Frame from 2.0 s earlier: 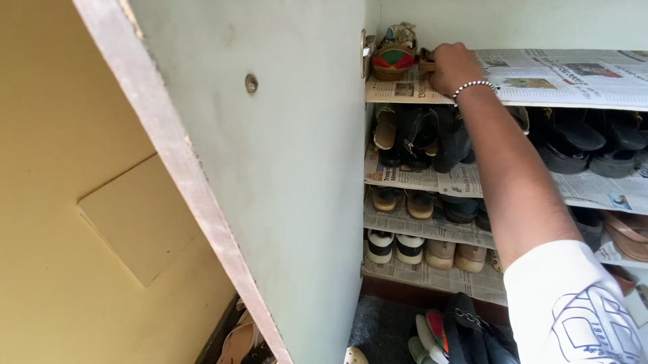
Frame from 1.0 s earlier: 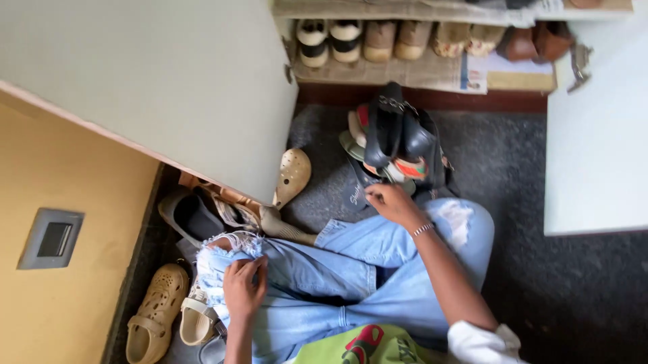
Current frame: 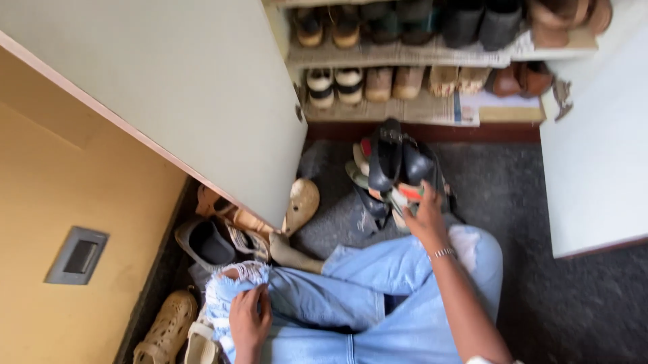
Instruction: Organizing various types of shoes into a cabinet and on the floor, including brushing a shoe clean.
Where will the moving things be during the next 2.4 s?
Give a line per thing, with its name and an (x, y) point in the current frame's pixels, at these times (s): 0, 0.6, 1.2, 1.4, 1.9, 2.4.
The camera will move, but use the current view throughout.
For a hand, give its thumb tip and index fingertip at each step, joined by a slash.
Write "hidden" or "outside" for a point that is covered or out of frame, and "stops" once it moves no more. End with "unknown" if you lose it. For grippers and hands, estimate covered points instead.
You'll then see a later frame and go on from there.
multicolored flat shoe: (407, 190) (405, 190) (396, 200) (398, 198) (386, 236) (443, 177)
black loafer with silver chain: (386, 157) (386, 157) (386, 157) (394, 156) (388, 200) (333, 227)
right hand: (403, 209)/(424, 183) (416, 195)/(423, 184) (407, 194)/(429, 184) (417, 187)/(439, 181) (427, 242)/(448, 227) (480, 214)/(503, 209)

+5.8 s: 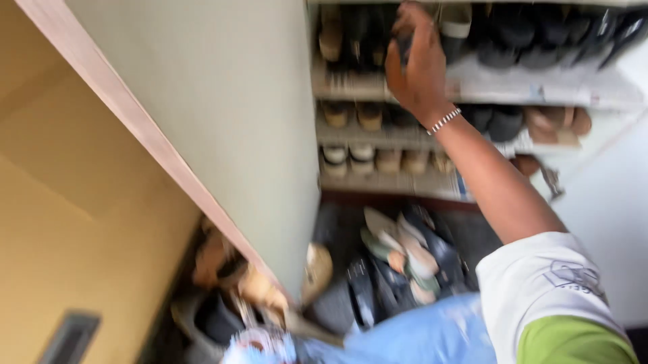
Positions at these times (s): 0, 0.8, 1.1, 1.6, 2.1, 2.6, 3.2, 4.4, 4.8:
green slide with floral strap: (393, 259) (393, 259) (393, 259) (393, 259) (393, 259) (393, 259) (409, 249) (401, 239) (403, 253)
right hand: (391, 50)/(401, 20) (441, 251)/(442, 244) (424, 258)/(435, 242) (400, 272)/(404, 262) (382, 311)/(374, 292) (418, 259)/(429, 243) (431, 265)/(435, 236) (418, 246)/(419, 240) (425, 265)/(425, 251)

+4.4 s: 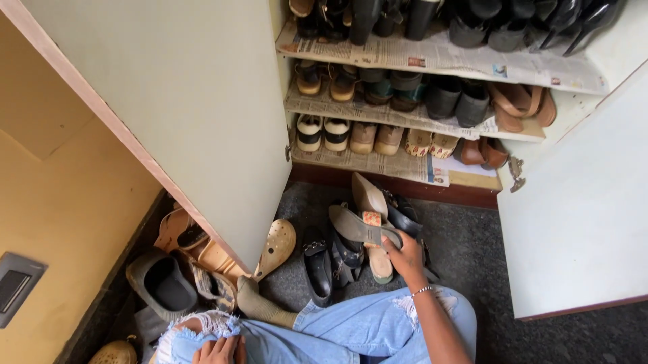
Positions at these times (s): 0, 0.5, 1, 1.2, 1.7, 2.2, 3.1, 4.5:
green slide with floral strap: (364, 227) (366, 242) (434, 200) (444, 202) (328, 243) (322, 258) stops
right hand: (383, 237)/(385, 231) (387, 256)/(389, 243) (466, 246)/(456, 235) (469, 246)/(460, 241) (343, 283)/(333, 264) (382, 269)/(389, 273) (380, 278)/(388, 275) (398, 286)/(409, 267)

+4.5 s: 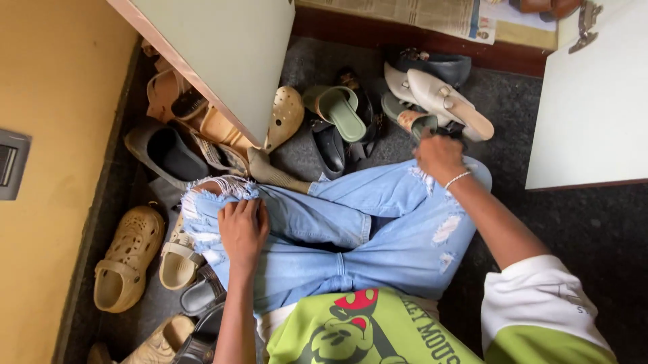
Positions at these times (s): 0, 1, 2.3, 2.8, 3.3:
green slide with floral strap: (410, 118) (406, 119) hidden outside hidden
right hand: (415, 153)/(429, 132) (379, 149)/(397, 132) unknown

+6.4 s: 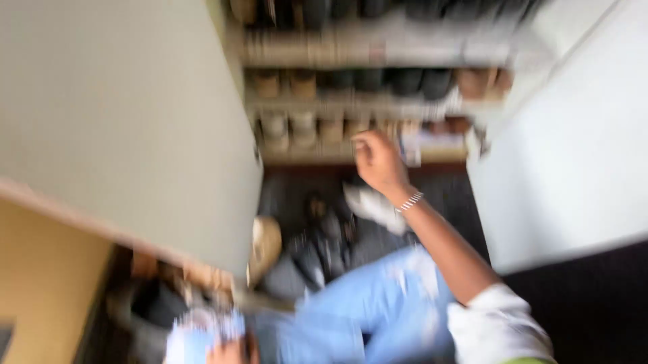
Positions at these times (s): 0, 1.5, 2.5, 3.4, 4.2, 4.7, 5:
cream buckled mule: (379, 209) (379, 209) (397, 246) (319, 255) (332, 266) stops
cream buckled mule: (367, 217) (367, 217) (367, 217) (367, 217) (376, 215) (387, 222) (384, 232)
black buckled loafer: hidden hidden hidden (407, 233) (407, 233) (430, 219) (447, 212)
right hand: (366, 146)/(361, 137) (329, 265)/(339, 257) (409, 230)/(424, 204) (343, 244)/(355, 226) (407, 231)/(422, 233) (429, 225)/(450, 220) (447, 217)/(469, 209)

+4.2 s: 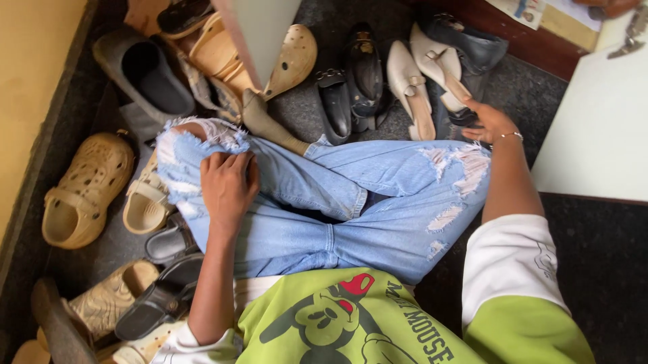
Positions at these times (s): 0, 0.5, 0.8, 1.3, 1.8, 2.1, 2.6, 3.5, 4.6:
cream buckled mule: (439, 66) (458, 71) (462, 75) stops
black loafer with gold emblem: (363, 71) (363, 71) (363, 71) (363, 71) (363, 71) (363, 71) (363, 71) (363, 71) (381, 62)
black buckled loafer: (468, 101) (511, 82) (556, 66) (520, 61) (423, 68) stops
left hand: (255, 161)/(251, 156) (257, 158)/(253, 153) (257, 155)/(254, 152) (258, 156)/(254, 151) (256, 160)/(252, 154) (259, 159)/(254, 154) (259, 160)/(254, 154) (263, 158)/(259, 151) (265, 154)/(262, 149)
right hand: (463, 99)/(474, 108) (497, 95)/(525, 94) (536, 83)/(572, 78) (533, 76)/(504, 71) (427, 94)/(433, 81) (394, 107)/(393, 92) (380, 100)/(377, 96) (383, 98)/(380, 96) (377, 95)/(376, 98)

